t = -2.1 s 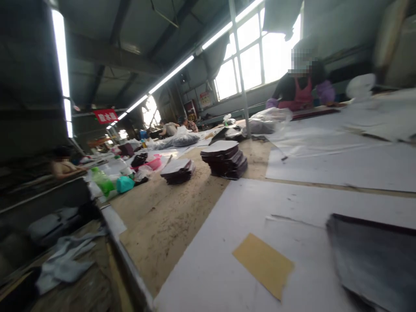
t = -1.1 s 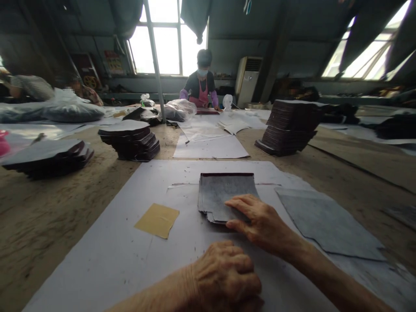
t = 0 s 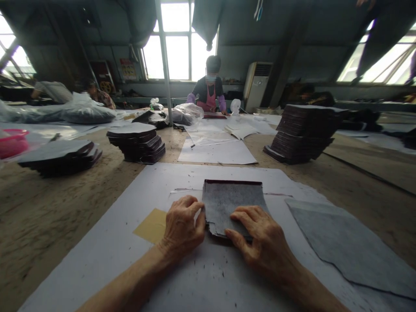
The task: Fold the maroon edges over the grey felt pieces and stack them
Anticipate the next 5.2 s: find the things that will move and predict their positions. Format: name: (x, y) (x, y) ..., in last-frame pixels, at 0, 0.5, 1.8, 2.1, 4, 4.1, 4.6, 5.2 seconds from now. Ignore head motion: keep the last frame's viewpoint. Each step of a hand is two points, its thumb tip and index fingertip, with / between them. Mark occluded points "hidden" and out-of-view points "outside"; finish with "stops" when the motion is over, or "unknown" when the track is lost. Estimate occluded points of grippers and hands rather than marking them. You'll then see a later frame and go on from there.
grey felt piece with maroon edge: (348, 244) (348, 244) hidden (373, 242) outside outside outside outside
left hand: (201, 212)/(206, 209) (203, 210)/(211, 201) (219, 236)/(224, 223) outside outside/(251, 304) outside/(249, 304) outside outside

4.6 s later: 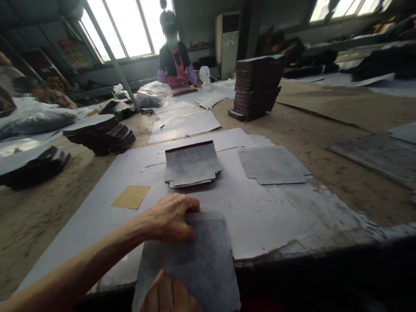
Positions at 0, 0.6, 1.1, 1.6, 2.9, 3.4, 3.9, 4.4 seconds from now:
grey felt piece with maroon edge: (190, 264) (190, 262) (190, 258) (190, 255) (182, 261) (171, 262) (167, 262) (165, 261)
left hand: (193, 234)/(195, 221) (206, 220)/(216, 217) (206, 222)/(220, 220) (207, 222)/(220, 220) (182, 230)/(197, 226) (160, 229)/(176, 221) (161, 234)/(176, 226) (143, 234)/(158, 225)

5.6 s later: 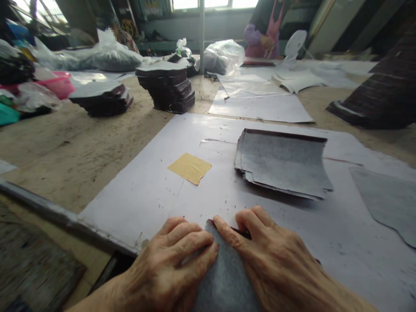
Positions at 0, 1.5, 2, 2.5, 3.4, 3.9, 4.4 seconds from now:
grey felt piece with maroon edge: (247, 279) hidden (269, 170) (259, 167) (282, 163) stops
grey felt piece with maroon edge: (390, 204) (390, 204) (390, 204) (390, 204) outside (255, 280) (249, 271)

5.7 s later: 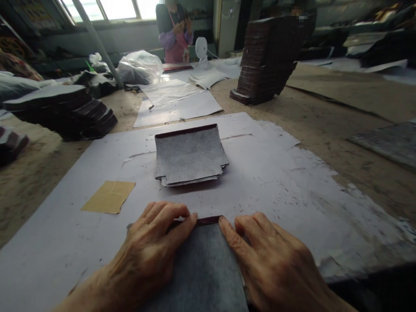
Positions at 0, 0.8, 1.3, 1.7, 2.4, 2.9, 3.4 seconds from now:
grey felt piece with maroon edge: (192, 270) (179, 273) (165, 274) (160, 277) (152, 272) (155, 269) (151, 263)
left hand: (177, 226)/(201, 217) (181, 235)/(195, 222) (152, 230)/(175, 222) (151, 232)/(172, 223) (130, 239)/(150, 224) (132, 236)/(152, 225) (105, 283)/(133, 255)
right hand: (245, 246)/(220, 221) (250, 205)/(240, 208) (209, 234)/(193, 225) (198, 236)/(185, 230) (179, 239)/(165, 226) (158, 241)/(157, 247) (166, 233)/(138, 224)

